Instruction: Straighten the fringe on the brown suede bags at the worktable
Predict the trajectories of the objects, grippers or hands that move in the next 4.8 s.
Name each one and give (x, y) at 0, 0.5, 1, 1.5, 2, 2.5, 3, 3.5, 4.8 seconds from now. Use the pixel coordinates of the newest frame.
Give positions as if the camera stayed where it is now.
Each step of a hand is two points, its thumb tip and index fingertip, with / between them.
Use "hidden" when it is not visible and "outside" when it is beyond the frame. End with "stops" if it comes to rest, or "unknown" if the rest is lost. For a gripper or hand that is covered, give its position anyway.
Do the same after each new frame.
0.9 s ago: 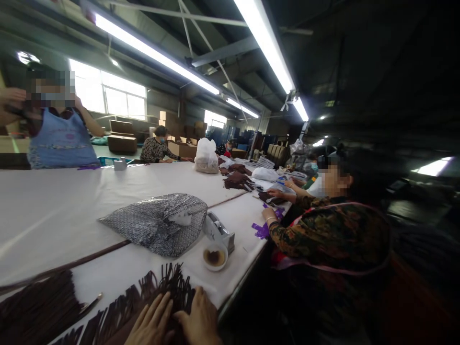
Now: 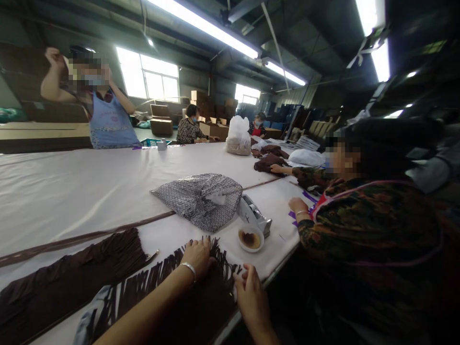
brown fringed suede bag: (183, 302) (188, 303) (189, 303) (178, 310) (175, 310) (177, 313) (179, 319) (178, 319) (175, 327)
left hand: (213, 259)/(207, 238) (213, 268)/(220, 243) (214, 270)/(228, 249) (202, 281)/(218, 266) (194, 297)/(206, 297) (169, 323)/(181, 325) outside/(141, 332) outside/(74, 344) outside
right hand: (239, 274)/(241, 267) (224, 278)/(232, 259) (220, 276)/(227, 258) (220, 295)/(208, 283) (208, 325)/(198, 318) (220, 307)/(215, 291) (214, 276)/(216, 262) (208, 301)/(203, 286) outside

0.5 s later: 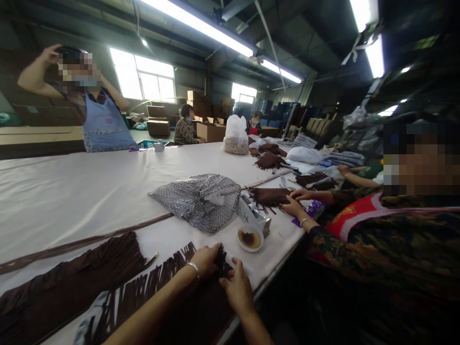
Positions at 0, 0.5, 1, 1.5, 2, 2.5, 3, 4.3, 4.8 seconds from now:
brown fringed suede bag: (188, 307) (190, 306) (178, 314) (175, 314) (177, 318) (180, 323) (178, 323) (175, 332) (171, 334)
left hand: (213, 270)/(219, 244) (214, 272)/(228, 250) (202, 283)/(217, 268) (193, 301)/(206, 300) (168, 329)/(181, 330) outside/(140, 338) outside outside outside
right hand: (225, 280)/(232, 260) (220, 278)/(227, 259) (221, 297)/(208, 286) (209, 329)/(198, 322) (221, 310)/(215, 294) (213, 278)/(216, 263) (208, 304)/(203, 289) outside unknown

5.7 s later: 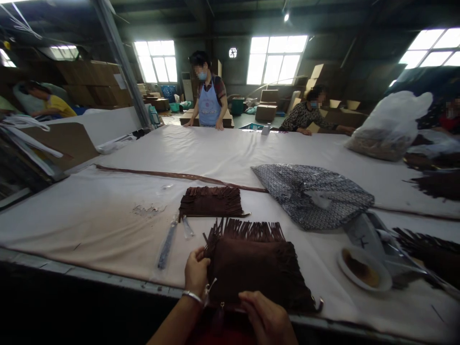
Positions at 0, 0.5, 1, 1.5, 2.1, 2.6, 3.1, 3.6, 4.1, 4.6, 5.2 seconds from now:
left hand: (210, 260)/(206, 247) (213, 250)/(207, 242) (237, 290)/(250, 282) (258, 342)/(266, 337) (211, 285)/(214, 268) (222, 317)/(236, 310) (206, 278)/(206, 265) (225, 305)/(236, 285) (208, 259)/(205, 253) (209, 244)/(206, 236) (235, 264)/(232, 241)
right hand: (249, 307)/(240, 300) (254, 316)/(248, 307) (267, 309)/(260, 296) (242, 276)/(233, 269) (239, 295)/(232, 293) (256, 300)/(247, 294) (253, 297)/(244, 292) (254, 297)/(245, 292) (235, 290)/(229, 275) (238, 288)/(232, 277) (240, 291)/(233, 280)

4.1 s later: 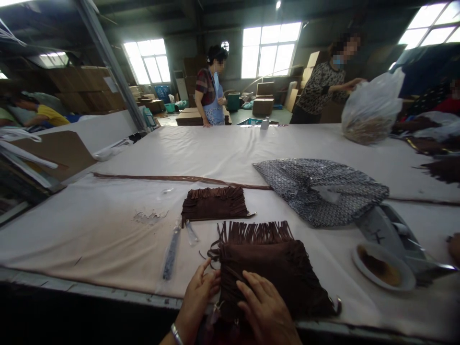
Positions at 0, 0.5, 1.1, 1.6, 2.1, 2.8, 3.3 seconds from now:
brown fringed suede bag: (267, 275) (266, 274) (268, 274) (266, 273) (264, 273) (262, 268) (262, 260)
left hand: (215, 267)/(211, 260) (214, 250)/(210, 241) (244, 270)/(239, 245) (256, 293)/(264, 270) (207, 234)/(209, 239) (229, 224)/(235, 227) (238, 215)/(246, 218)
right hand: (246, 300)/(238, 284) (249, 298)/(242, 285) (251, 300)/(243, 289) (270, 293)/(258, 280) (307, 231)/(307, 236) (281, 221)/(277, 223) (273, 226)/(267, 213)

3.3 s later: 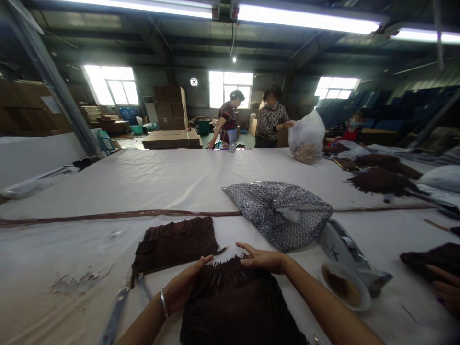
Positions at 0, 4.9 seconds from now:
brown fringed suede bag: (236, 310) (220, 288)
left hand: (203, 257)/(215, 257) (166, 309)/(170, 297)
right hand: (243, 263)/(237, 245) (254, 263)/(255, 264)

